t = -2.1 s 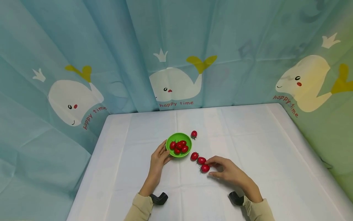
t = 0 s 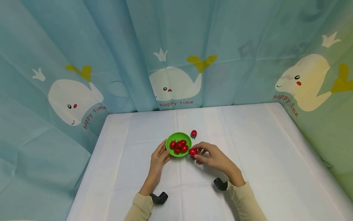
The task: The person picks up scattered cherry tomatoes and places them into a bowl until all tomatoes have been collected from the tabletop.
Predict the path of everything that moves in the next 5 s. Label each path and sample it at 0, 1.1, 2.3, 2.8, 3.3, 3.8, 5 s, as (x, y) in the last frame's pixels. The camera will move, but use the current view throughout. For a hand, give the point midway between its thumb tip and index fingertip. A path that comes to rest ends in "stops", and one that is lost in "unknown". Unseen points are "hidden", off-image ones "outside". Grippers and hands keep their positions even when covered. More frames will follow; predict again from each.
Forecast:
red cherry tomato: (193, 152) (180, 140) (177, 139) stops
right hand: (192, 155) (180, 141) (178, 140) (189, 133) (197, 133) stops

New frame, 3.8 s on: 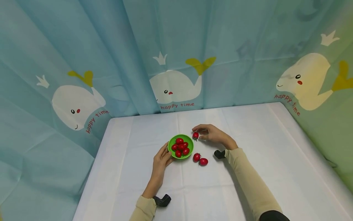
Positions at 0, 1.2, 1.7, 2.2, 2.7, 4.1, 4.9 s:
red cherry tomato: (195, 135) (197, 134) (195, 132) (191, 133) (189, 137) (186, 144) (188, 145)
right hand: (196, 135) (196, 135) (195, 133) (190, 135) (188, 140) (186, 146) (199, 150)

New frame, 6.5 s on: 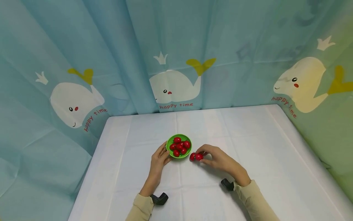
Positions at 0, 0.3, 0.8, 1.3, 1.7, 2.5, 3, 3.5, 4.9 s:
red cherry tomato: (199, 157) (195, 153) (186, 150) (184, 152) (184, 152) (184, 152) (184, 152) (184, 152) hidden
red cherry tomato: (192, 157) (192, 157) (192, 157) (192, 157) (192, 157) (192, 157) (195, 158) (195, 158) (178, 152)
right hand: (198, 160) (194, 156) (186, 153) (184, 154) (184, 154) (193, 156) (194, 159) (194, 161) (176, 154)

